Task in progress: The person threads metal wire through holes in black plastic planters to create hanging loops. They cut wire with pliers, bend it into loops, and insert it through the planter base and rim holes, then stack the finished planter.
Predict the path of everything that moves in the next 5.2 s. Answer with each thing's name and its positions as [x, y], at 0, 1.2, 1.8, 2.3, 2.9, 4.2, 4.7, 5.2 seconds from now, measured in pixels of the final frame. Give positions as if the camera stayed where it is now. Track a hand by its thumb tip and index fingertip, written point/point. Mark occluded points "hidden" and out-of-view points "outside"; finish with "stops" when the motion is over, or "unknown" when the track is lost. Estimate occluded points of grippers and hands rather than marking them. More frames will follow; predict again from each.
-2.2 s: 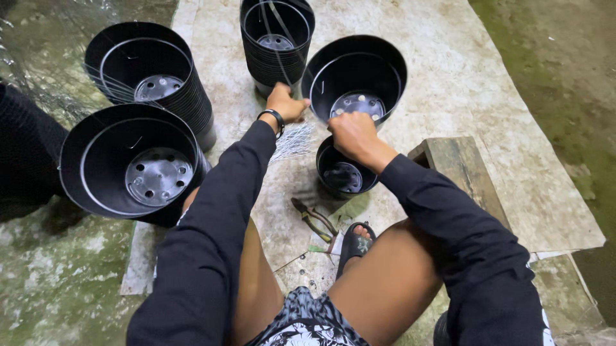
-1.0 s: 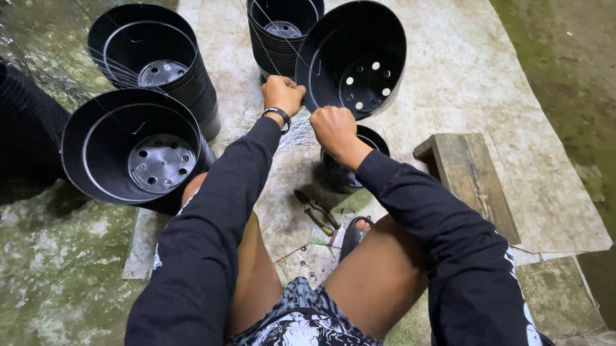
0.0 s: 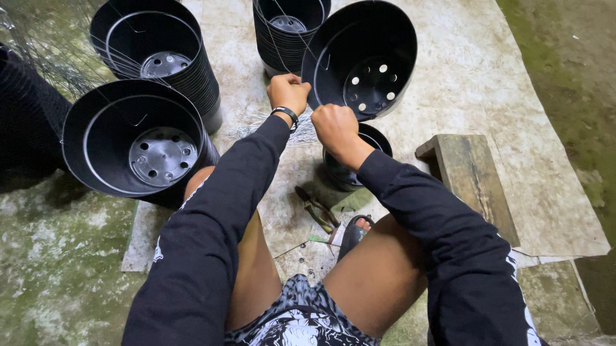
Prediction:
black plastic planter: [360, 61] [381, 130] [323, 134] [327, 166] [324, 184] stops
metal wire hanger: [279, 37] [387, 23] [376, 49] [396, 68] [397, 79] [390, 81] [395, 85] [400, 89]
left hand: [308, 82]/[302, 81] [312, 78]/[325, 97] [343, 112]/[328, 104] [350, 166]/[340, 152] [343, 179]/[343, 172] [340, 188]/[347, 179] [334, 182]/[339, 173] [356, 157]/[356, 161]
right hand: [323, 118]/[325, 120] [463, 99]/[446, 118] [386, 92]/[385, 89] [349, 134]/[348, 138] [354, 166]/[354, 168] [347, 161]/[351, 165] [349, 164]/[349, 162] [348, 204]/[363, 177]

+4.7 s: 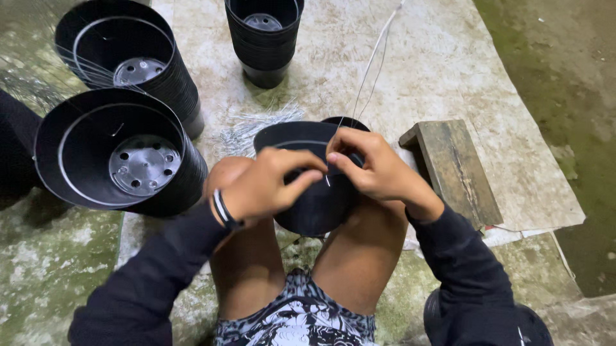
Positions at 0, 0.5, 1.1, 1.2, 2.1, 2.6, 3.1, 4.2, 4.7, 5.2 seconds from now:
metal wire hanger: [371, 77] [376, 80] [358, 79] [362, 88] [352, 105] [351, 90] [369, 83] [357, 90] [359, 86] [366, 86]
left hand: [319, 176]/[323, 167] [338, 150]/[339, 154] [367, 37]/[371, 62] [384, 36]/[375, 59] [373, 24]/[368, 40] [352, 88]/[336, 84] [332, 166]/[329, 164] [328, 160]/[322, 160] [327, 159]/[321, 159] [324, 167]/[319, 159]
right hand: [332, 157]/[333, 155] [334, 197]/[347, 169] [324, 194]/[334, 184] [323, 194]/[333, 184] [331, 192]/[334, 190] [335, 189]/[336, 189] [338, 193]/[337, 187] [333, 198]/[333, 184] [322, 192]/[326, 186] [324, 194]/[329, 188]

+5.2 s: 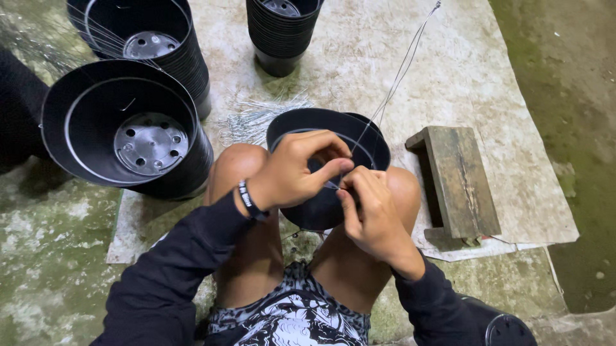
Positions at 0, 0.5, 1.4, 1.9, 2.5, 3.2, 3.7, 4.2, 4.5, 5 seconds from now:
black plastic planter: [325, 168] [360, 199] [338, 166] [330, 183] [327, 179] [333, 152] outside [139, 7] [137, 13] [138, 22]
metal wire hanger: [397, 85] [358, 59] [338, 63] [354, 54] [341, 63] hidden hidden [80, 23] [69, 26] [60, 35]
left hand: [344, 164]/[340, 155] [274, 183]/[286, 145] [310, 57]/[296, 31] [360, 12]/[356, 43] outside/[350, 14] unknown
right hand: [340, 191]/[346, 186] [447, 136]/[434, 145] [352, 221]/[352, 208] [340, 247]/[350, 235] [331, 249]/[316, 231] [340, 188]/[337, 177] [231, 38]/[219, 9] [159, 53]/[150, 42] [141, 56]/[154, 49] [138, 63]/[163, 60]

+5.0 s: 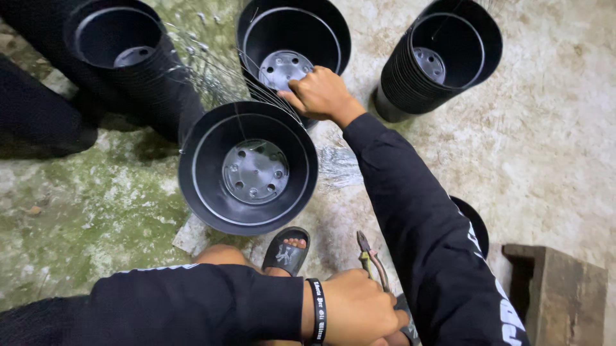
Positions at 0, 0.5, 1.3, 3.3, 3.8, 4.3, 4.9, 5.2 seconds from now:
black plastic planter: [294, 50] [305, 62] stops
metal wire hanger: hidden hidden [352, 171] [425, 215] [425, 218] [425, 217] [447, 158] [450, 143]
right hand: [280, 95]/[303, 95] [331, 100]/[340, 84] [354, 185]/[353, 180] [436, 235]/[441, 238] [437, 237]/[443, 239] [442, 235]/[446, 237] [452, 230]/[457, 230] [447, 223]/[454, 224]

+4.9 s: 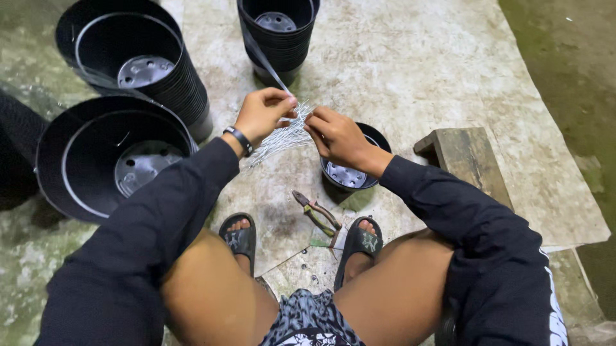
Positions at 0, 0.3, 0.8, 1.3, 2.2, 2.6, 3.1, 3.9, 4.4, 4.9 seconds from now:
metal wire hanger: [277, 79] [269, 65] [257, 64] [251, 60] [257, 80] [258, 76] [256, 72] [288, 140] [284, 155] [297, 151]
left hand: [292, 100]/[292, 102] [292, 95]/[290, 100] [265, 64]/[266, 73] [243, 36]/[246, 45] [221, 32]/[225, 37] [205, 17]/[208, 23] [189, 3]/[193, 10] [320, 96]/[316, 97] [335, 134]/[331, 127] [345, 130]/[341, 129]
right hand: [305, 131]/[309, 129] [300, 128]/[305, 126] [291, 123]/[296, 121] [288, 123]/[299, 121] [317, 154]/[326, 150] [334, 145]/[346, 151] [346, 144]/[345, 154] [355, 116]/[349, 99] [341, 132]/[342, 127] [346, 125]/[350, 122]

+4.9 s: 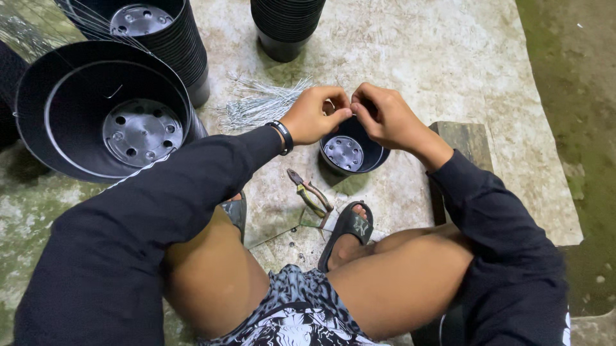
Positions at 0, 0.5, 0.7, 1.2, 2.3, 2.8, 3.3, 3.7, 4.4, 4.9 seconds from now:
metal wire hanger: [298, 130] [293, 160] [264, 187] [230, 206] stops
pliers with yellow-green handles: [310, 193] [310, 193] [310, 193] [301, 188] [283, 192] stops
left hand: [351, 112]/[347, 111] [337, 149]/[336, 151] [306, 171]/[304, 170] [278, 187]/[277, 189] [273, 181]/[273, 181] stops
right hand: [353, 107]/[357, 105] [342, 149]/[345, 146] [334, 202]/[342, 196] [296, 197]/[308, 181] [280, 201]/[278, 195] [284, 203]/[279, 196] [284, 205]/[284, 193] [280, 199]/[276, 198] [273, 201]/[276, 198] [270, 204]/[275, 202]

